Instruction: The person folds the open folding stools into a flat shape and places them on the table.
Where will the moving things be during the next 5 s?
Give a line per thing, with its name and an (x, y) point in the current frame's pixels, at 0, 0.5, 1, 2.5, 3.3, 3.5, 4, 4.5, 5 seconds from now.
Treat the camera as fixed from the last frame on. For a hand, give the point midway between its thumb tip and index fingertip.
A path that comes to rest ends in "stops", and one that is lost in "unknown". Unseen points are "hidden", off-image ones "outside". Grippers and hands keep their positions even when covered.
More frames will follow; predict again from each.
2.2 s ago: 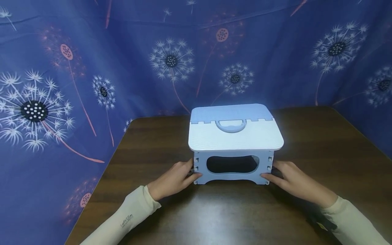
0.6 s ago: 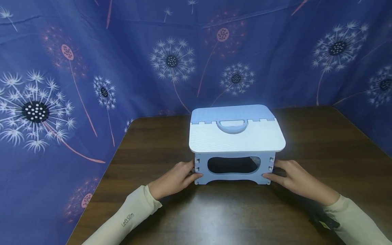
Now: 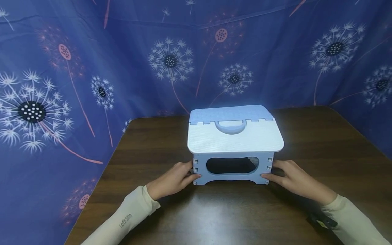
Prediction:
right hand: (266, 173) (266, 174) (266, 174) (267, 177) (267, 177) (267, 178) (267, 178) (268, 180) (269, 182)

